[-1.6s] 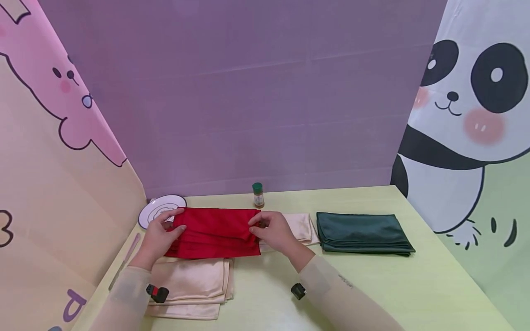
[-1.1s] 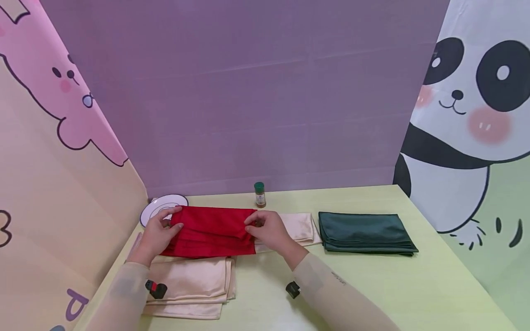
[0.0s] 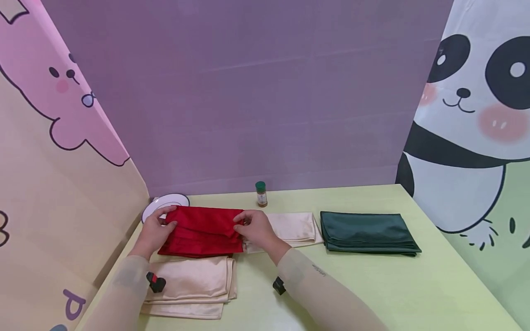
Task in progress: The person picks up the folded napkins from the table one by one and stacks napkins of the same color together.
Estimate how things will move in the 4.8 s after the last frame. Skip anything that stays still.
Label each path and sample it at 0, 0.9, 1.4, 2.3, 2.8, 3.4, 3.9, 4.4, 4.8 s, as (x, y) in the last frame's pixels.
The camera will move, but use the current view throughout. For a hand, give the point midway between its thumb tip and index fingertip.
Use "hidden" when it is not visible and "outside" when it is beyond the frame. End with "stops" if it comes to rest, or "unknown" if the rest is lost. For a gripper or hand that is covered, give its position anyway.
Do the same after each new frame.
left hand: (190, 213) (187, 216) (186, 219) (185, 223) (185, 224) stops

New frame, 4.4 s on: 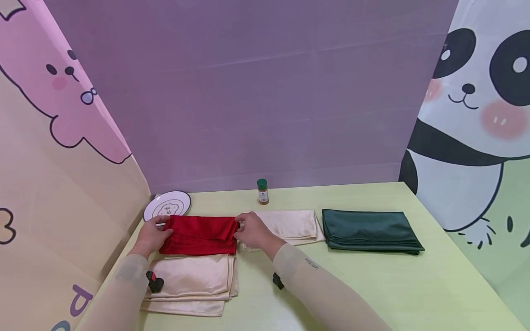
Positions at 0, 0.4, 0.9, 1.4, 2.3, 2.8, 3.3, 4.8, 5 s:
left hand: (186, 222) (183, 224) (183, 225) (186, 226) (183, 237) (180, 248) (178, 256) (182, 262) (182, 262)
right hand: (247, 225) (250, 224) (247, 225) (245, 229) (240, 245) (242, 255) (242, 259) (249, 267) (249, 267)

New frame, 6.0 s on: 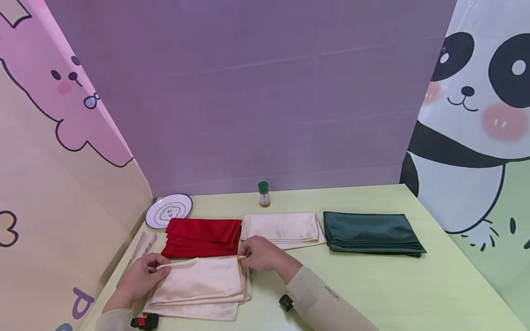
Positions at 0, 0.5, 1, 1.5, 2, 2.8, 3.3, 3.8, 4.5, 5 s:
folded cream napkin: (200, 287) (202, 276) (206, 271) (208, 269) (210, 268) (210, 266) (210, 265) (210, 265) (212, 261) (213, 258)
left hand: (184, 263) (184, 257) (185, 254) (181, 257) (187, 257) (191, 259) (192, 261) (193, 261) (194, 260) (194, 254)
right hand: (255, 258) (254, 246) (253, 235) (258, 234) (251, 235) (248, 238) (248, 240) (248, 240) (250, 237) (252, 235)

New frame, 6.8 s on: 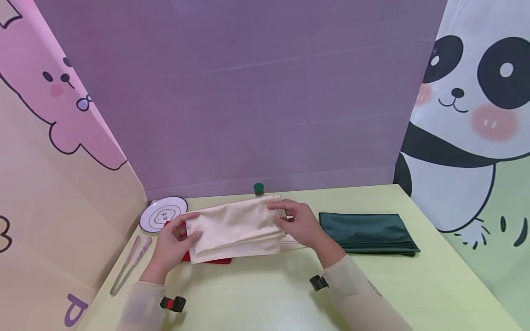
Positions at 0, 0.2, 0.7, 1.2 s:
folded cream napkin: (236, 230) (239, 226) (248, 218) (255, 210)
left hand: (214, 223) (216, 219) (225, 211) (232, 202)
right hand: (282, 212) (286, 211) (295, 203) (302, 198)

